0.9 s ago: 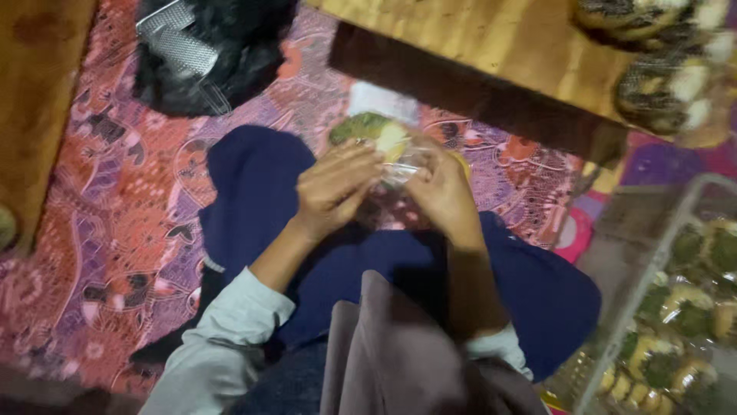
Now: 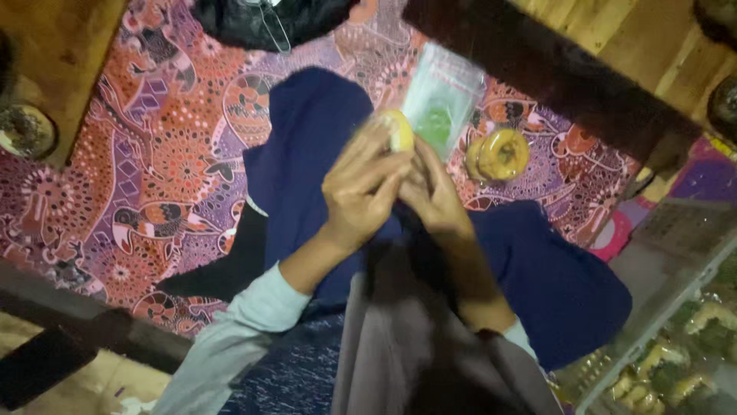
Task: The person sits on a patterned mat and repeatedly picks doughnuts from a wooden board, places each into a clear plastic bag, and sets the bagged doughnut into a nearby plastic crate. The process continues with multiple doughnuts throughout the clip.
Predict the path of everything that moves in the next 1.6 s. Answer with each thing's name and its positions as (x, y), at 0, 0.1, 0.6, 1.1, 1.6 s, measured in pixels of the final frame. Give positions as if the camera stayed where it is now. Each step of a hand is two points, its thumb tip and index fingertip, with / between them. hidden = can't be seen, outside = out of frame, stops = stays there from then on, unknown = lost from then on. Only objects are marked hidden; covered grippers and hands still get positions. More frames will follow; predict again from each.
doughnut with green and white topping: (389, 134) (363, 152) (377, 182) (391, 153) (493, 148)
clear plastic bag: (403, 161) (373, 159) (377, 176) (393, 158) (495, 152)
left hand: (381, 166)/(370, 141) (357, 138)/(341, 107) (366, 133)/(371, 135) (379, 177)/(371, 185) (484, 153)/(476, 140)
right hand: (404, 179)/(410, 137) (404, 166)/(399, 140) (413, 138)/(397, 134) (419, 170)/(423, 173) (532, 170)/(533, 162)

